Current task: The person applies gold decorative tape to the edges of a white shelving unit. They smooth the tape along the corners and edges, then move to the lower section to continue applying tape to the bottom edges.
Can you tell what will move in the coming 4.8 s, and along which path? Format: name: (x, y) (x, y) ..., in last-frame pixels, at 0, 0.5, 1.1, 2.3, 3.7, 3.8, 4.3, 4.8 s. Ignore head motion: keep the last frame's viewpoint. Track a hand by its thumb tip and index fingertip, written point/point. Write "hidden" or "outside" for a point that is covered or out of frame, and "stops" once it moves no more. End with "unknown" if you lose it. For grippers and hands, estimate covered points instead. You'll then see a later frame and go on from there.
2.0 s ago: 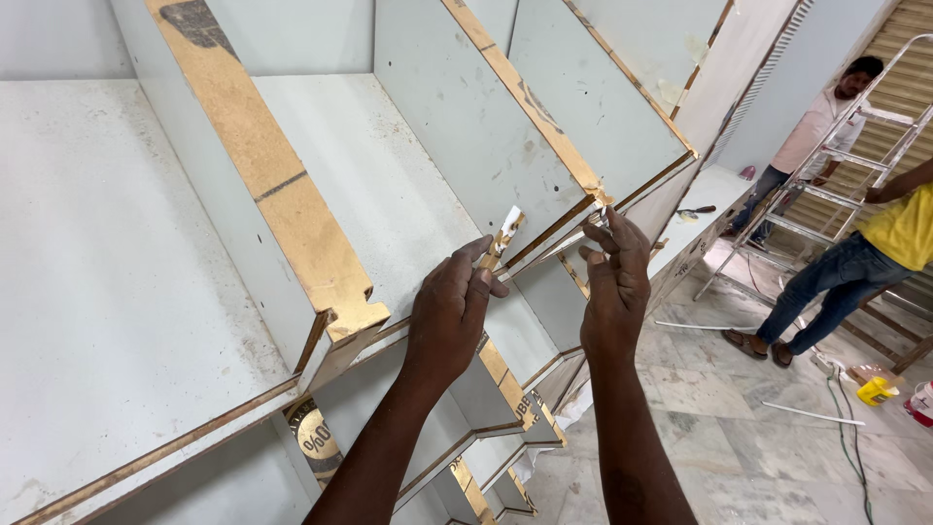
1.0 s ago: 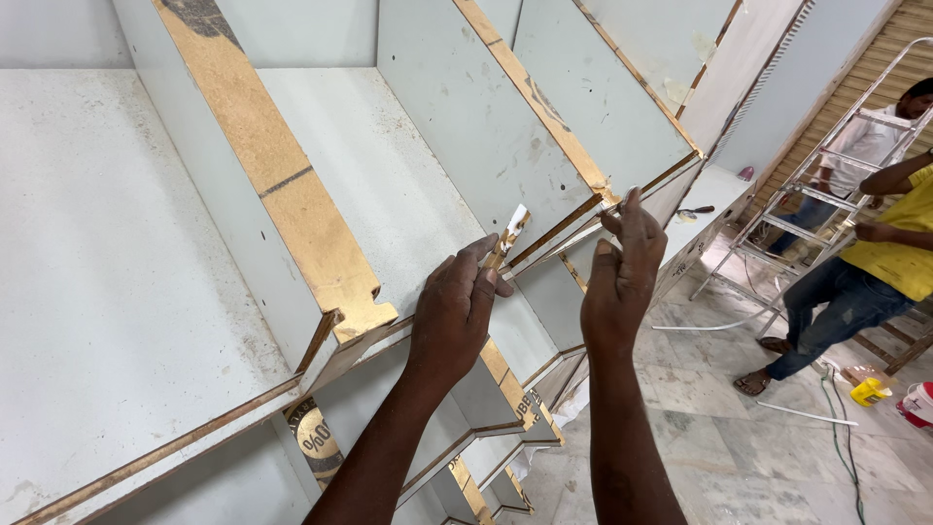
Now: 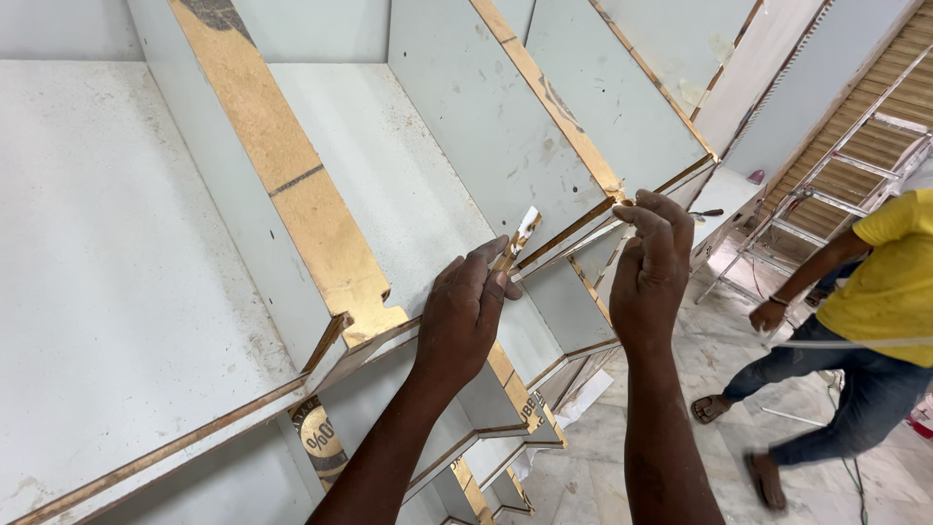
right hand: (641, 240)/(620, 213) (649, 250)/(701, 197) (641, 248)/(653, 199) (610, 274)/(691, 239) (656, 236)/(665, 203) (655, 231)/(653, 202) (659, 229)/(658, 204) (636, 224)/(624, 203)

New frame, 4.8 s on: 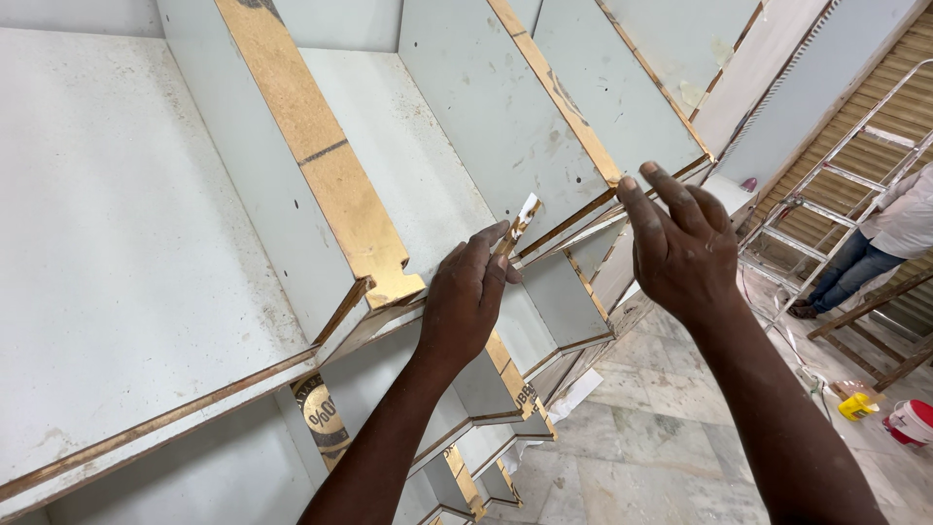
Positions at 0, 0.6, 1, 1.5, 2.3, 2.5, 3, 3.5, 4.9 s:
small gold strip with white tip: (519, 226) (513, 229) (512, 230) (513, 229) (516, 231) (513, 229) (510, 226) (499, 226) (479, 339)
left hand: (502, 257)/(505, 227) (496, 258)/(502, 228) (493, 259)/(499, 232) (495, 260)/(499, 232) (497, 260)/(502, 234) (495, 258)/(501, 229) (492, 257)/(496, 227) (484, 254)/(489, 224) (457, 371)/(472, 349)
right hand: (638, 205)/(628, 184) (603, 277)/(589, 244) (600, 272)/(597, 252) (570, 295)/(580, 278) (632, 249)/(643, 214) (654, 247)/(678, 208) (620, 260)/(659, 225) (611, 284)/(643, 241) (527, 378)/(583, 335)

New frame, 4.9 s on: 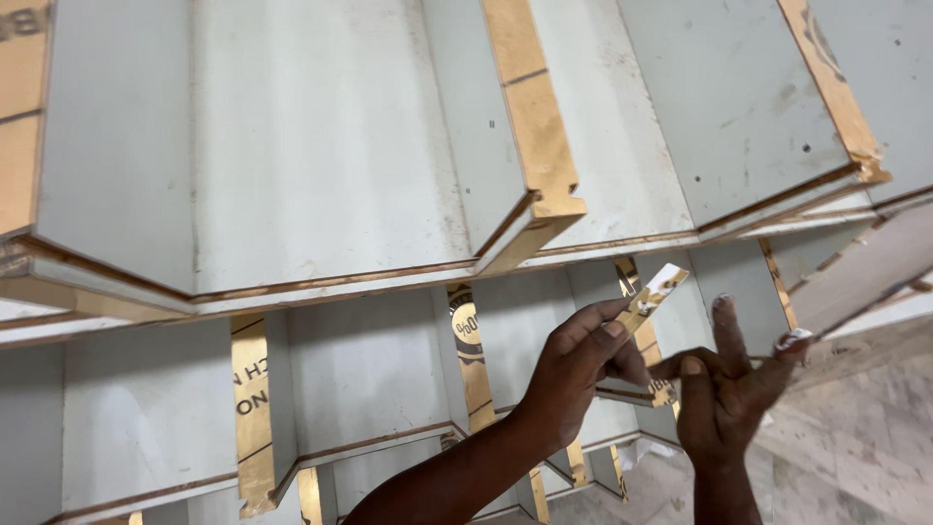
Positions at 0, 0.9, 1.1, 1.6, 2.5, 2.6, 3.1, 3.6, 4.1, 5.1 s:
small gold strip with white tip: (650, 299) (671, 329) (664, 327) (653, 332) (675, 324) (675, 312) (687, 332) (653, 334) (648, 329) (648, 326)
left hand: (614, 323)/(637, 309) (632, 354)/(659, 338) (631, 355)/(660, 342) (624, 356)/(652, 343) (635, 351)/(659, 331) (634, 339)/(656, 322) (637, 352)/(669, 350) (610, 356)/(641, 349) (606, 351)/(634, 342) (609, 349)/(636, 342)
right hand: (694, 365)/(796, 339) (672, 364)/(768, 354) (646, 361)/(734, 346) (681, 366)/(721, 358) (689, 353)/(685, 325) (682, 368)/(707, 331) (661, 362)/(667, 326) (825, 265)/(858, 213) (836, 246)/(890, 182) outside

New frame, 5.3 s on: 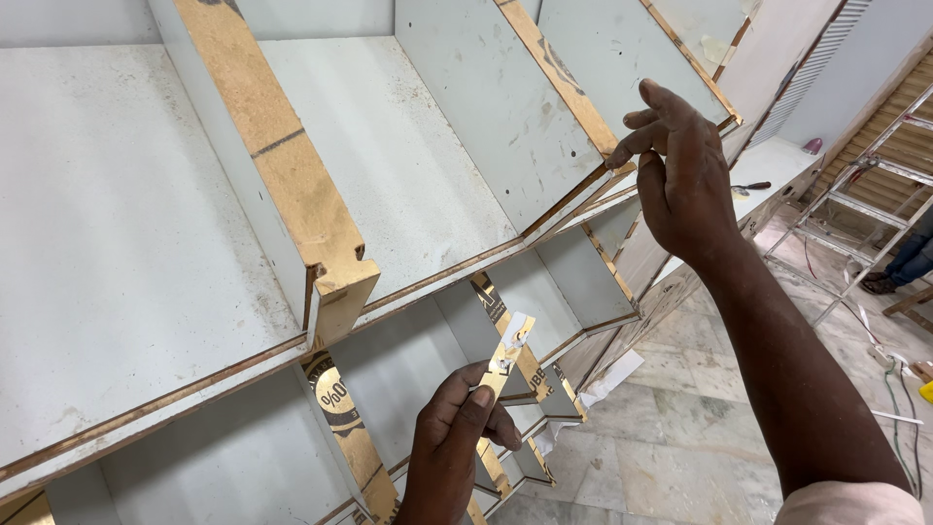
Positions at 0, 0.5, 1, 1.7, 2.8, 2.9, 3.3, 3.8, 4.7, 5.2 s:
small gold strip with white tip: (506, 353) (499, 355) (511, 330) (614, 319) (645, 310) (647, 297) (669, 288) (627, 291) (623, 276) (610, 279)
left hand: (480, 390)/(502, 370) (474, 393)/(494, 371) (487, 370)/(510, 350) (603, 355)/(602, 337) (640, 345)/(635, 325) (647, 331)/(641, 314) (668, 322)/(664, 303) (620, 321)/(622, 305) (614, 303)/(615, 289) (600, 307)/(599, 291)
right hand: (653, 150)/(645, 85) (705, 150)/(763, 73) (628, 250)/(698, 198) (686, 338)/(727, 282) (743, 335)/(761, 293) (775, 282)/(803, 241) (735, 146)/(792, 95) (698, 137)/(752, 93) (692, 131)/(726, 86) (715, 91)/(697, 74)

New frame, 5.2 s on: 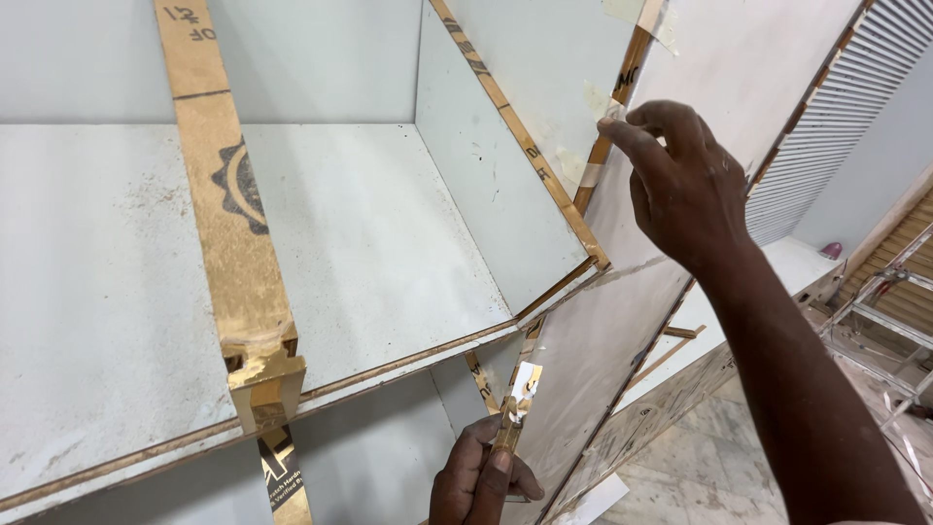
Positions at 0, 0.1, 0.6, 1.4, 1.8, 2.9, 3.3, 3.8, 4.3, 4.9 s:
small gold strip with white tip: (518, 405) (519, 403) (506, 405) (529, 429) (548, 490) outside outside outside hidden hidden
left hand: (494, 452)/(503, 421) (496, 451)/(504, 420) (487, 451)/(496, 427) (517, 476)/(515, 445) outside/(549, 521) outside outside outside unknown
right hand: (648, 150)/(614, 126) (639, 148)/(603, 127) (625, 142)/(583, 134) (613, 435)/(607, 394) (637, 515)/(631, 457) outside outside outside unknown

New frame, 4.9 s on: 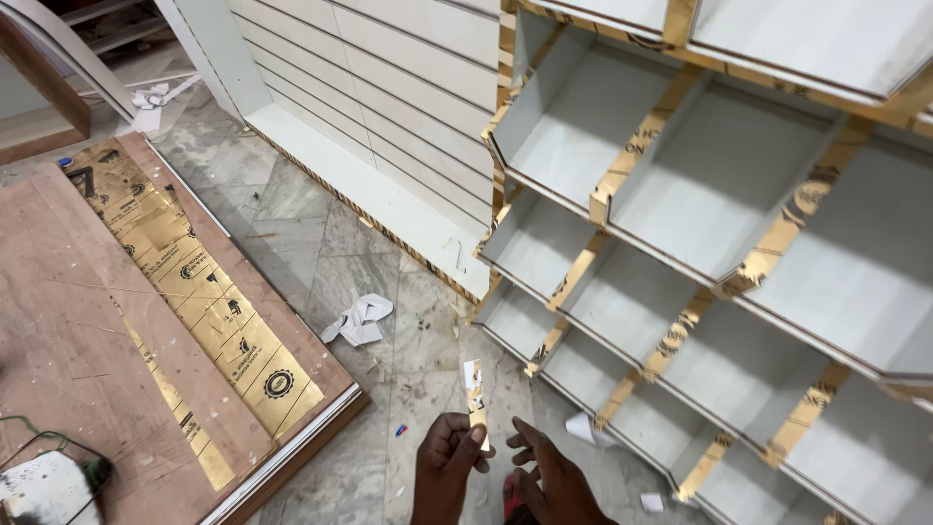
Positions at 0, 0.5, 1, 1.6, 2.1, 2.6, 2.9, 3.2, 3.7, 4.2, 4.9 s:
small gold strip with white tip: (475, 398) (427, 290) (385, 206) (381, 121) (401, 103) (392, 103) (384, 97) (384, 96) (381, 101) (373, 84) (366, 88)
left hand: (478, 427)/(478, 429) (427, 309)/(430, 312) (377, 217)/(379, 224) (372, 129)/(372, 133) (390, 108)/(388, 114) (380, 107)/(380, 112) (371, 101)/(372, 106) (371, 100)/(372, 106) (367, 104)/(368, 111) (360, 86)/(361, 91) (354, 89)/(356, 95)
right hand: (516, 473)/(517, 420) (469, 299)/(467, 264) (439, 160)/(443, 147) (421, 98)/(429, 82) (407, 104)/(416, 89) (401, 96)/(410, 88) (390, 87)/(399, 80) (380, 81)/(391, 71) (377, 88)/(391, 75) (386, 99)/(398, 86) (351, 131)/(358, 124)

